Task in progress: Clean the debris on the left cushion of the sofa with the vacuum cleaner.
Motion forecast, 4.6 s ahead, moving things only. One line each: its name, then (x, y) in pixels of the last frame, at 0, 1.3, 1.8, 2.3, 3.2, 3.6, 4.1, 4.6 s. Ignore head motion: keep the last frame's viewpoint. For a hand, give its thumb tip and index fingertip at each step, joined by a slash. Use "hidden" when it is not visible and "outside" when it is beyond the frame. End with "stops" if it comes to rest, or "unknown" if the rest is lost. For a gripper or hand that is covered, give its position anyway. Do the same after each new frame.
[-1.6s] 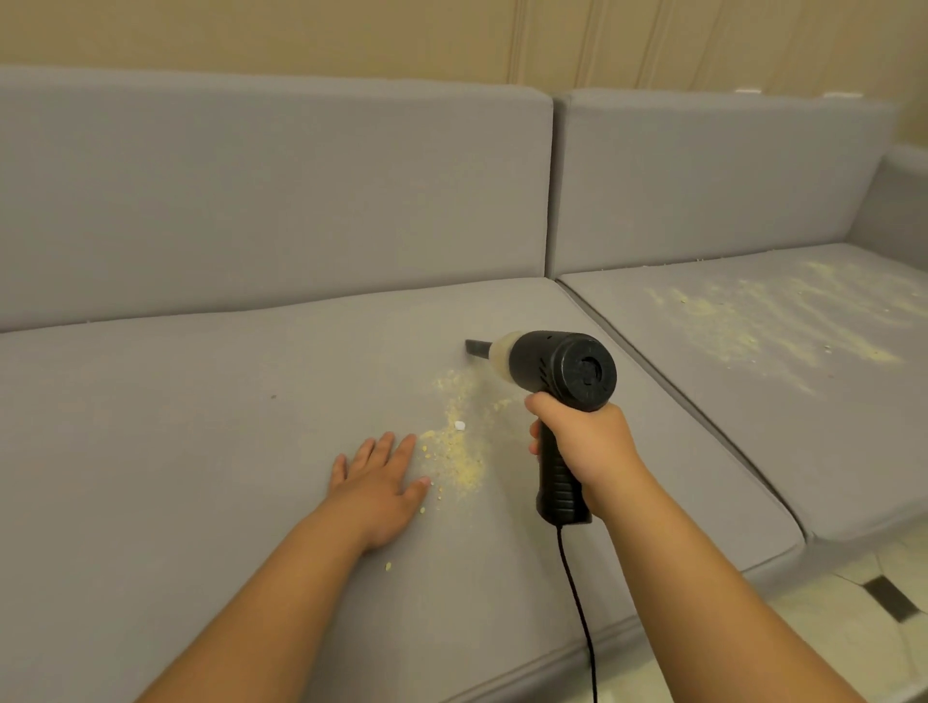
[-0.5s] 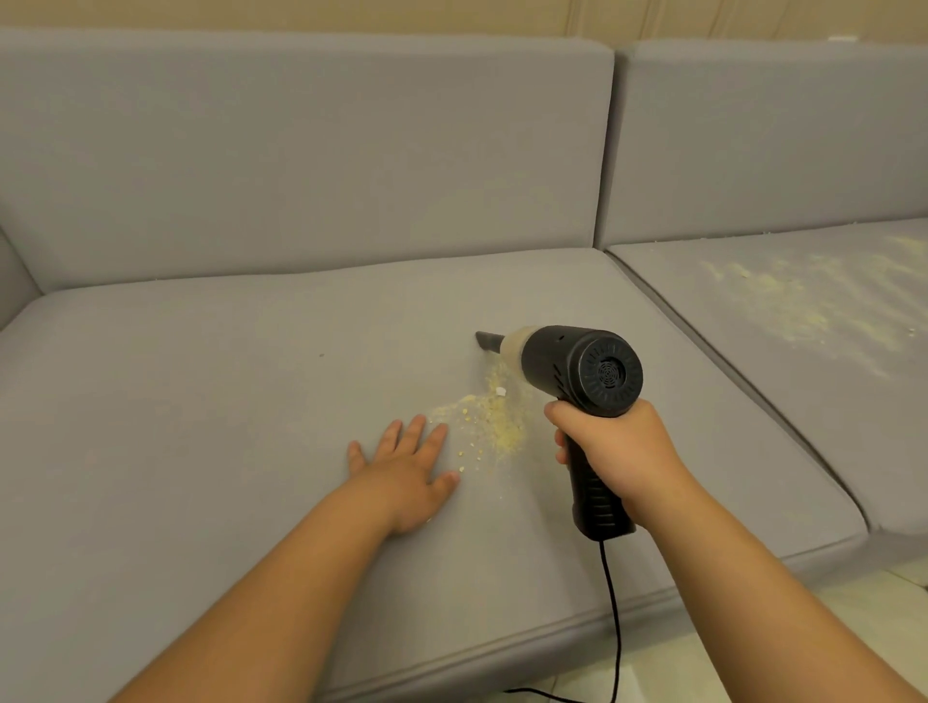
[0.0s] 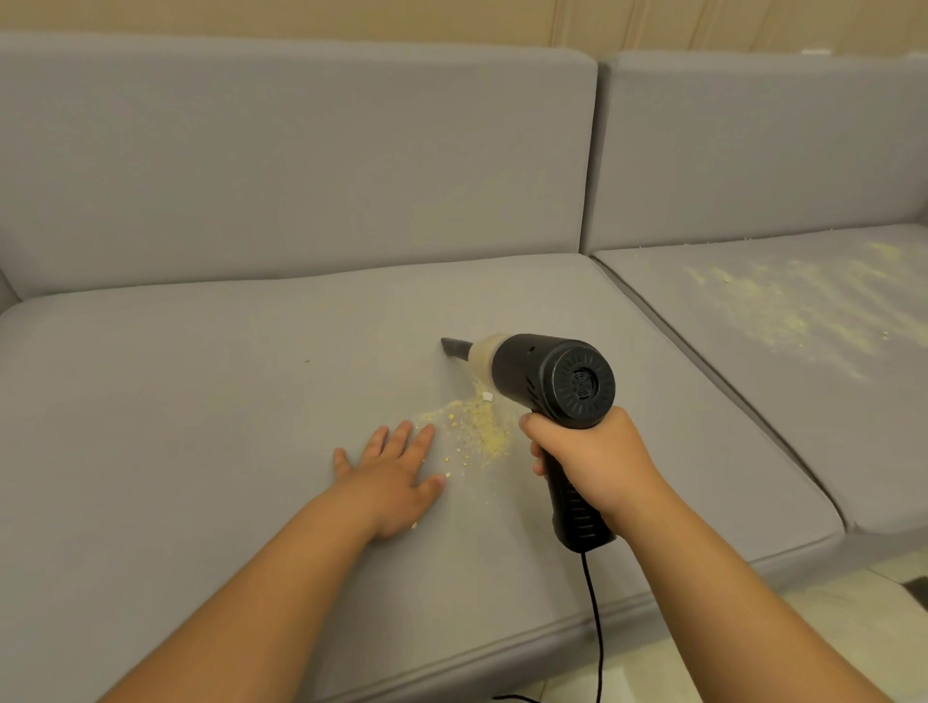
black handheld vacuum cleaner: (552, 391) (590, 396) (591, 404) (607, 392) (625, 380) (625, 386) (620, 397) (638, 399)
right hand: (530, 428)/(541, 442) (563, 434)/(570, 445) (563, 444)/(570, 458) (576, 423)/(581, 435) (597, 407)/(602, 416) (595, 416)/(599, 426) (589, 427)/(595, 436) (607, 430)/(614, 434)

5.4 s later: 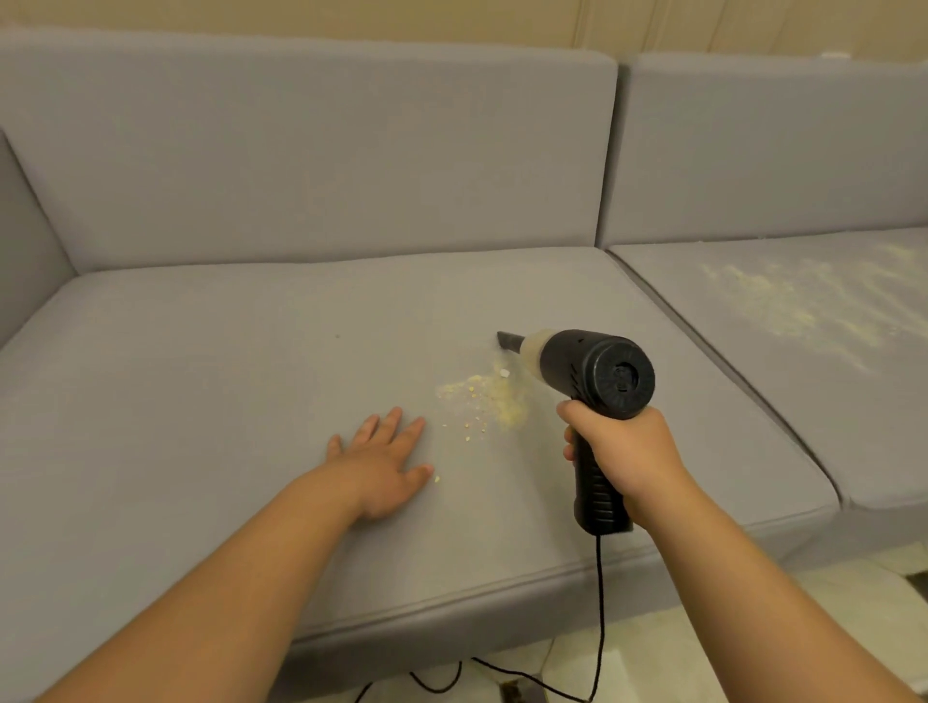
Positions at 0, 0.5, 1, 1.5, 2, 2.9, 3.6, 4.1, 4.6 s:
black handheld vacuum cleaner: (594, 384) (580, 392) (600, 394) (627, 400) (590, 424) (543, 494) (653, 569) (619, 538) (602, 525)
left hand: (429, 463)/(419, 414) (439, 466)/(431, 418) (444, 466)/(434, 418) (442, 465)/(431, 420) (441, 471)/(431, 425) (407, 530)/(394, 460) (419, 562)/(394, 487) (438, 559)/(418, 483) (441, 553)/(426, 479)
right hand: (564, 417)/(570, 427) (553, 426)/(563, 441) (573, 428)/(582, 439) (597, 435)/(602, 446) (561, 470)/(569, 483) (523, 551)/(537, 560) (624, 650)/(621, 624) (595, 607)/(600, 603) (579, 584)/(590, 582)

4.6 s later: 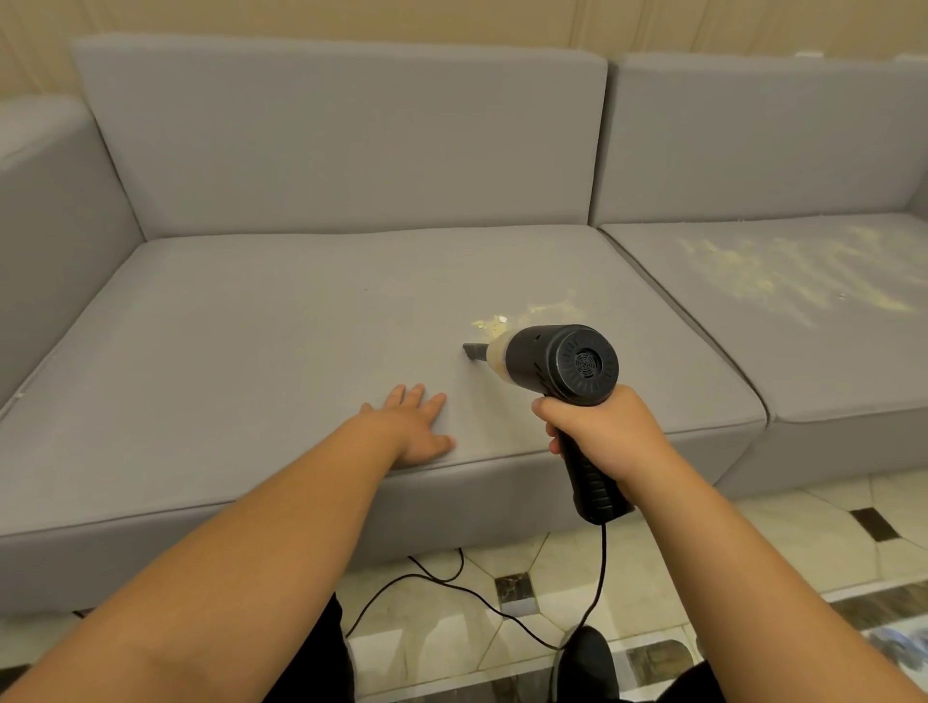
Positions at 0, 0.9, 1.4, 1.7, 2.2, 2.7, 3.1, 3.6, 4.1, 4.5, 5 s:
black handheld vacuum cleaner: (560, 377) (603, 381) (624, 391) (642, 384) (594, 310) (578, 317) (580, 319) (572, 320) (589, 323) (595, 335) (572, 342)
left hand: (450, 437)/(439, 390) (456, 437)/(449, 391) (479, 439)/(473, 394) (486, 440)/(483, 398) (482, 407)/(478, 375) (482, 405)/(477, 371) (481, 405)/(477, 372) (480, 405)/(476, 372) (476, 406)/(473, 372) stops
right hand: (543, 412)/(552, 418) (582, 418)/(590, 424) (606, 436)/(615, 447) (621, 423)/(629, 436) (569, 334)/(572, 334) (553, 340)/(558, 341) (555, 343)/(557, 343) (550, 346)/(553, 348) (564, 348)/(568, 349) (568, 363)/(571, 364) (549, 372)/(553, 372)

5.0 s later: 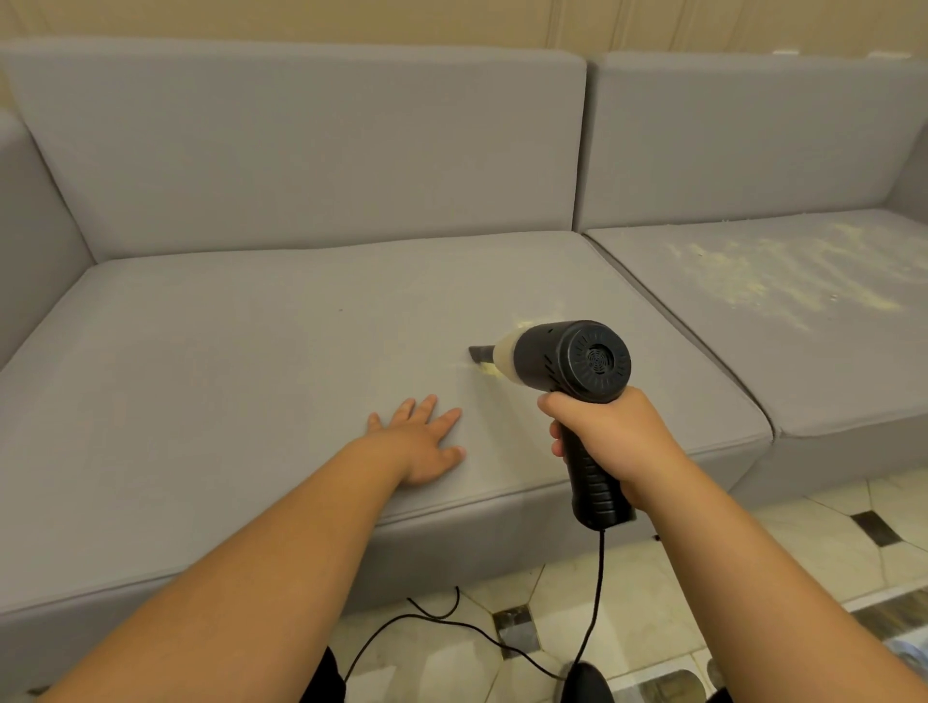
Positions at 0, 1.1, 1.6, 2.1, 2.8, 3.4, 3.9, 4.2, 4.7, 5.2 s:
black handheld vacuum cleaner: (570, 373) (573, 382) (613, 387) (618, 395) (602, 379) (649, 314) (628, 308) (636, 318) (631, 321) (626, 326)
left hand: (461, 446)/(455, 406) (461, 451)/(450, 405) (458, 449)/(450, 406) (458, 450)/(449, 407) (464, 442)/(454, 401) (500, 415)/(494, 379) (506, 401)/(500, 370) stops
right hand: (545, 408)/(549, 407) (549, 418)/(553, 422) (585, 424)/(590, 426) (591, 435)/(597, 438) (581, 417)/(589, 426) (622, 338)/(626, 341) (603, 328)/(609, 332) (609, 340)/(613, 343) (606, 347)/(609, 346) (600, 352)/(602, 354)

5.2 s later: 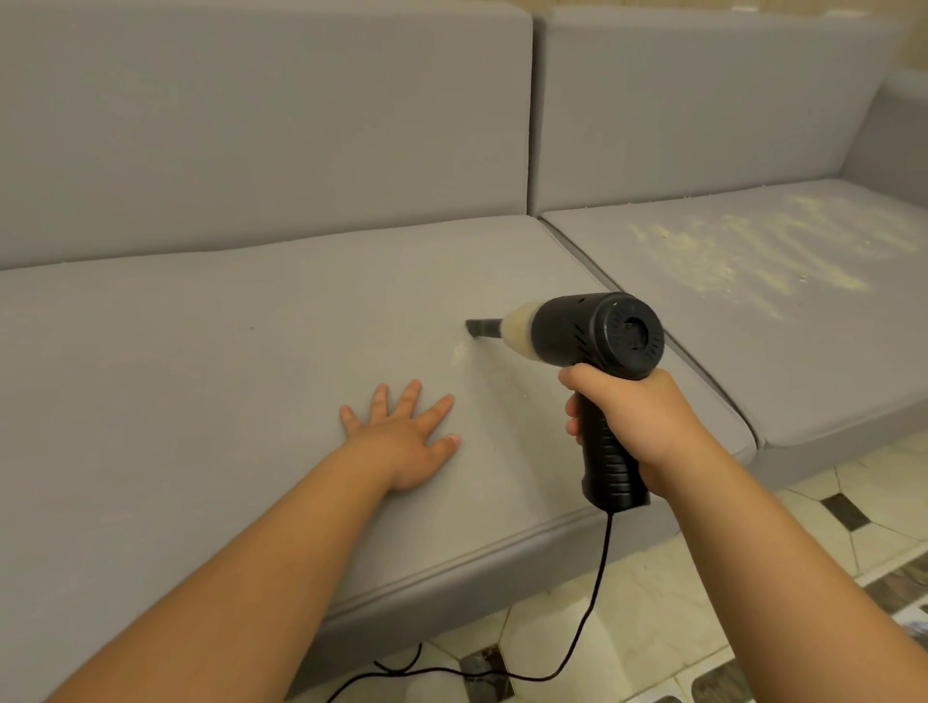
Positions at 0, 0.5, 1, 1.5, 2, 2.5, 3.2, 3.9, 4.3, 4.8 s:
black handheld vacuum cleaner: (593, 348) (587, 354) (631, 350) (656, 366) (581, 360) (584, 379) (643, 402) (706, 449) (667, 473) (675, 448)
left hand: (458, 433)/(448, 394) (458, 435)/(449, 393) (458, 437)/(449, 395) (443, 442)/(435, 401) (428, 450)/(422, 408) (426, 454)/(421, 413) (471, 487)/(465, 441) (466, 499)/(460, 453) (464, 511)/(461, 464) (453, 483)/(451, 438)
right hand: (563, 383)/(566, 383) (560, 389)/(564, 391) (597, 380)/(601, 382) (619, 393)/(626, 393) (552, 396)/(557, 396) (557, 425)/(564, 427) (608, 439)/(613, 445) (658, 495)/(664, 490) (620, 522)/(628, 517) (622, 491)/(629, 480)

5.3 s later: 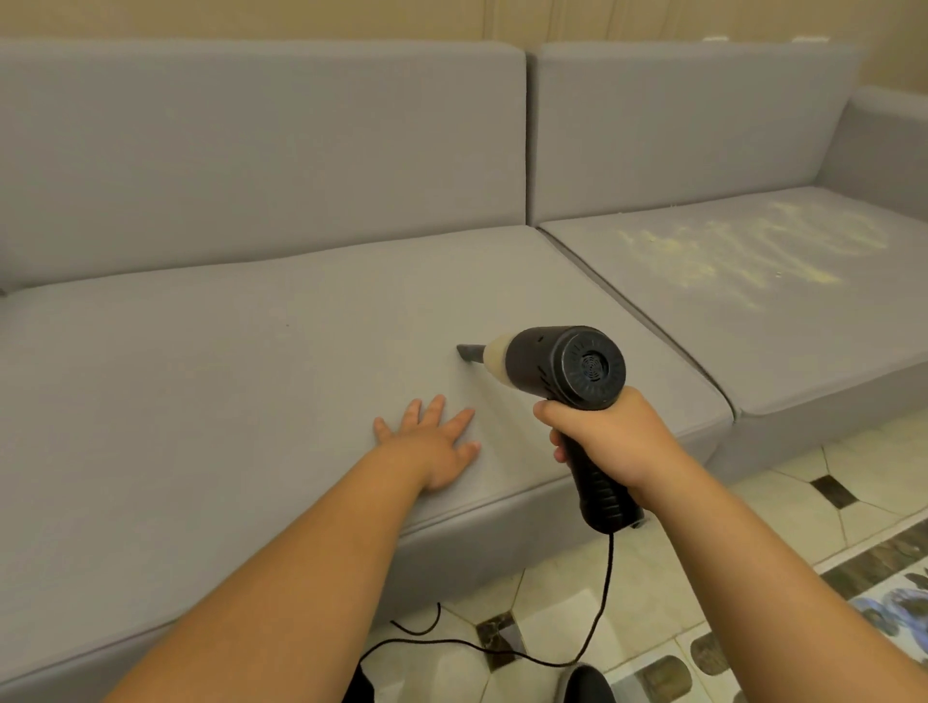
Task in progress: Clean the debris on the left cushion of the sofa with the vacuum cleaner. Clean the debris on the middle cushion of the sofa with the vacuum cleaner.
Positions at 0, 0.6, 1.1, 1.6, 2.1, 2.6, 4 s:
black handheld vacuum cleaner: (563, 378) (466, 309) (543, 128) outside hidden hidden outside
left hand: (475, 439)/(468, 404) (426, 379)/(415, 353) (442, 244)/(427, 238) outside outside outside outside
right hand: (542, 413)/(552, 423) (446, 332)/(454, 348) (513, 151)/(523, 164) outside unknown

